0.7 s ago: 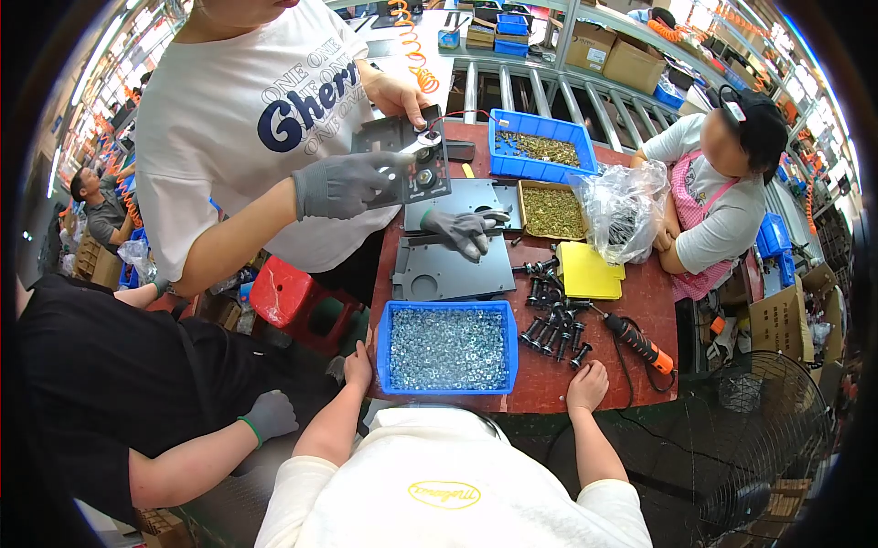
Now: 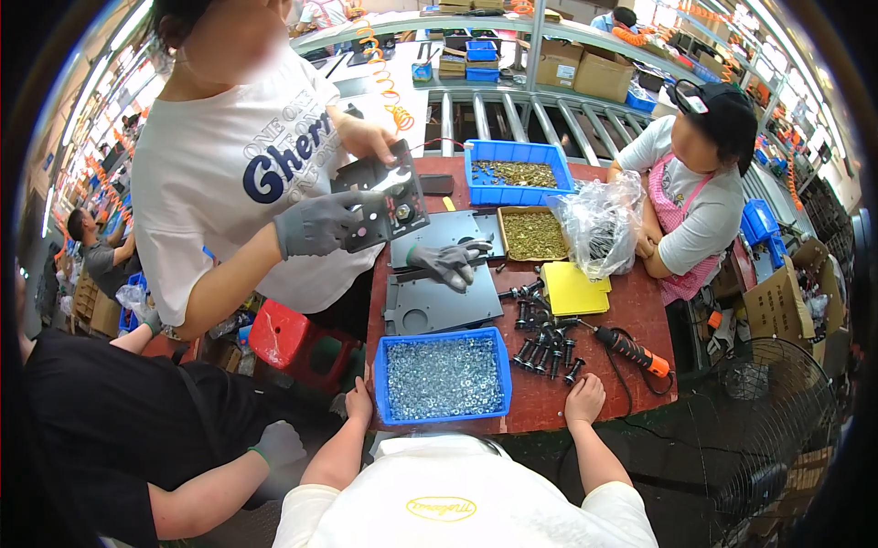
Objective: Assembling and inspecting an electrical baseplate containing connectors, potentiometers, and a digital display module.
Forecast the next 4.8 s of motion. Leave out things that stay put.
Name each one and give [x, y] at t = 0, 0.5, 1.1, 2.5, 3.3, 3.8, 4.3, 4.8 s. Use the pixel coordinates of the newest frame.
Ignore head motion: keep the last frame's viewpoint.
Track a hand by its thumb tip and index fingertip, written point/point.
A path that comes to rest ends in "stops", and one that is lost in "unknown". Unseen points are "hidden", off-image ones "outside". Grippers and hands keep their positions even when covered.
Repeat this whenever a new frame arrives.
gray and black control panel with round connectors: [383, 197] [383, 197] [383, 197] [383, 197] [383, 197] [383, 197] [383, 197] [415, 244]
right hand: [583, 380]/[587, 378] [576, 379]/[580, 378] [572, 380]/[577, 377] [584, 381]/[589, 376] [586, 381]/[590, 377] [587, 386]/[590, 382] [587, 383]/[591, 379] [477, 310]/[467, 292]

